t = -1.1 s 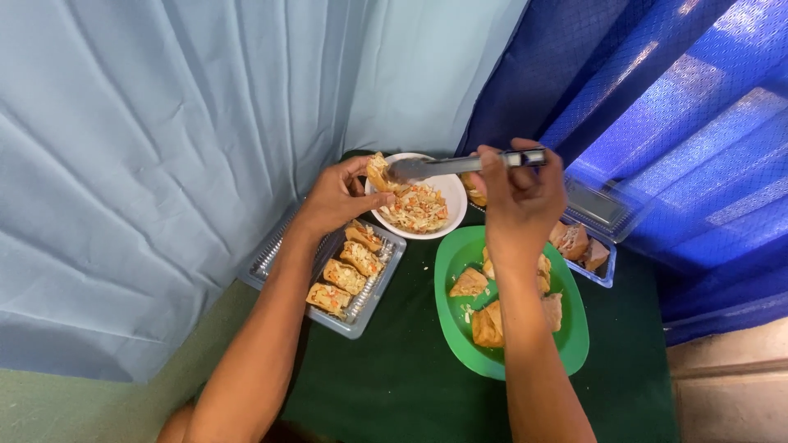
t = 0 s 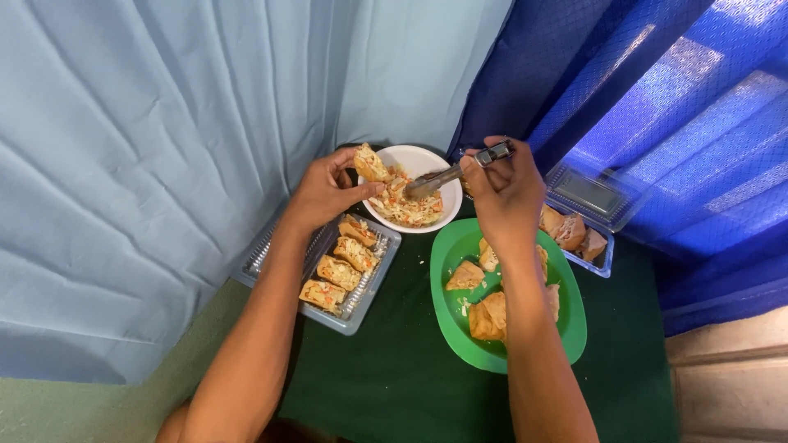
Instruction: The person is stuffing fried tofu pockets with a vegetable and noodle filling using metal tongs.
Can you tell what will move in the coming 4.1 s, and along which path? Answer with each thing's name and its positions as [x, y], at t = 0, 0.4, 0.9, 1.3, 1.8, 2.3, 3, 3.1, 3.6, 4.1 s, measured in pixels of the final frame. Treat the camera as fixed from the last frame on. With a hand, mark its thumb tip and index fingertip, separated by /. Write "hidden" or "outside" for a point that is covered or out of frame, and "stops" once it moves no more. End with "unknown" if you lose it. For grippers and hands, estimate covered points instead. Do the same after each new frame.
metal tongs: [457, 170] [478, 162] [461, 168] [487, 157] [458, 169] [479, 147] [458, 154] [456, 154] [463, 152] [469, 165]
right hand: [467, 161]/[488, 142] [496, 149]/[518, 133] [477, 158]/[495, 140] [515, 141]/[538, 127] [471, 156]/[492, 140] [517, 134]/[541, 123] [488, 142]/[513, 132] [484, 144]/[509, 133] [493, 142]/[521, 128] [485, 153]/[510, 137]

